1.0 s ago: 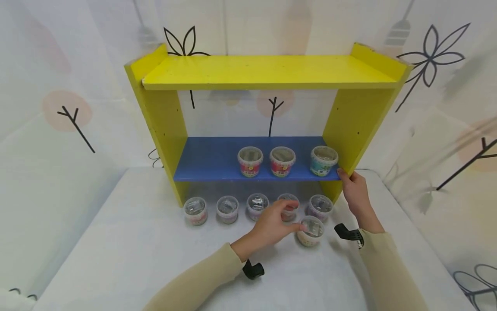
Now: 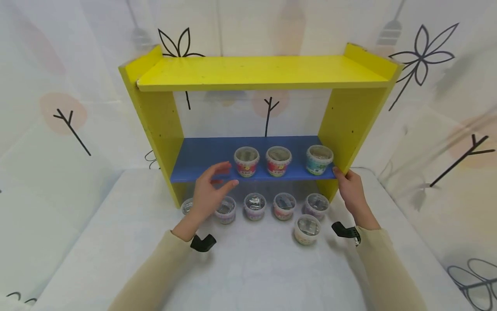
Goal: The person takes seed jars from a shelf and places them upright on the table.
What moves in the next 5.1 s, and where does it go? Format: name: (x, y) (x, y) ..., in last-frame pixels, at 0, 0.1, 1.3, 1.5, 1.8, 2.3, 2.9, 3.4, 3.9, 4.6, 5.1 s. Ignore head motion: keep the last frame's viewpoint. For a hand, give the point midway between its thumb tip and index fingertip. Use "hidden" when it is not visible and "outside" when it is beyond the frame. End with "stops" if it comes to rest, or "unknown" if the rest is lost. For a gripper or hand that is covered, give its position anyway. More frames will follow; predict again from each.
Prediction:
seed jar with red label: (246, 162) (246, 162) (246, 161) (246, 162) (247, 161) (246, 163) (244, 165) (246, 173) (254, 184) (262, 197) (267, 210)
left hand: (241, 173) (236, 169) (251, 155) (252, 156) (253, 156) (252, 157) (251, 160) (253, 169) (261, 180) (270, 195) (276, 208)

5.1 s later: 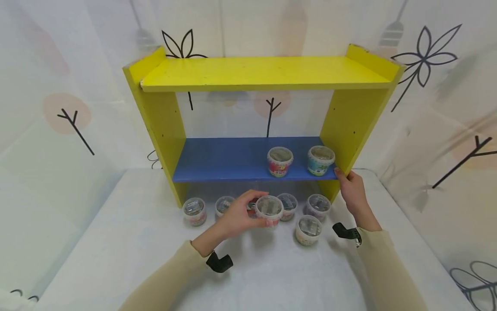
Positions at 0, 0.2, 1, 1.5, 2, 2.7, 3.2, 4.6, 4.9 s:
seed jar with red label: (269, 210) (270, 214) (275, 228) (276, 234) stops
left hand: (277, 208) (279, 213) (283, 226) (285, 232) (286, 233) (282, 222) (271, 189) (278, 157) (281, 158)

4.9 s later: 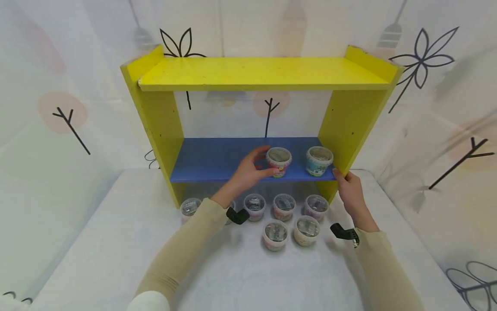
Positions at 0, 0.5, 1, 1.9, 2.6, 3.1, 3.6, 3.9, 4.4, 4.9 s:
seed jar with red label: (278, 162) (279, 162) (277, 163) (266, 169) (251, 180) (247, 192) (243, 203) (241, 209) (241, 222) (242, 234)
left hand: (280, 158) (283, 157) (283, 158) (271, 165) (255, 178) (252, 191) (247, 202) (245, 209) (245, 223) (246, 232)

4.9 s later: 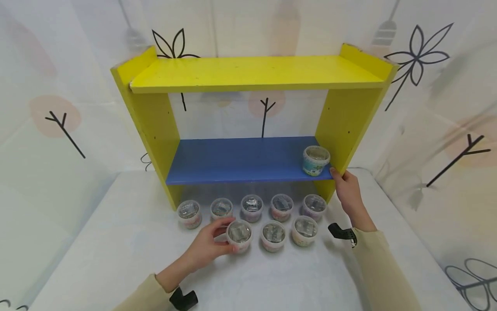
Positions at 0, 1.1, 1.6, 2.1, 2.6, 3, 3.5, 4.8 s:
left hand: (243, 234) (243, 238) (237, 230) (239, 214) (254, 194) (270, 181) (292, 170) (319, 157)

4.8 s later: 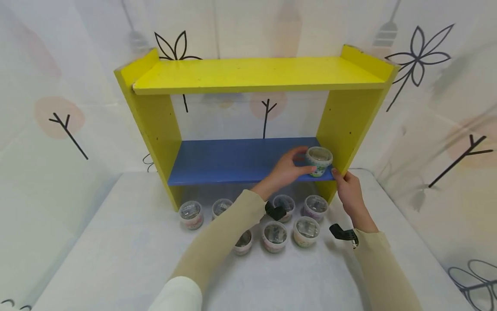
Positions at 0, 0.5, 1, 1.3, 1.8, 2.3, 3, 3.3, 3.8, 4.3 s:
seed jar with teal label: (318, 161) (319, 161) (318, 161) (316, 160) (303, 159) (288, 162) (264, 171) (253, 177) (236, 188) (218, 201)
left hand: (321, 158) (325, 157) (324, 156) (322, 153) (309, 153) (294, 155) (269, 165) (259, 173) (240, 185) (223, 198)

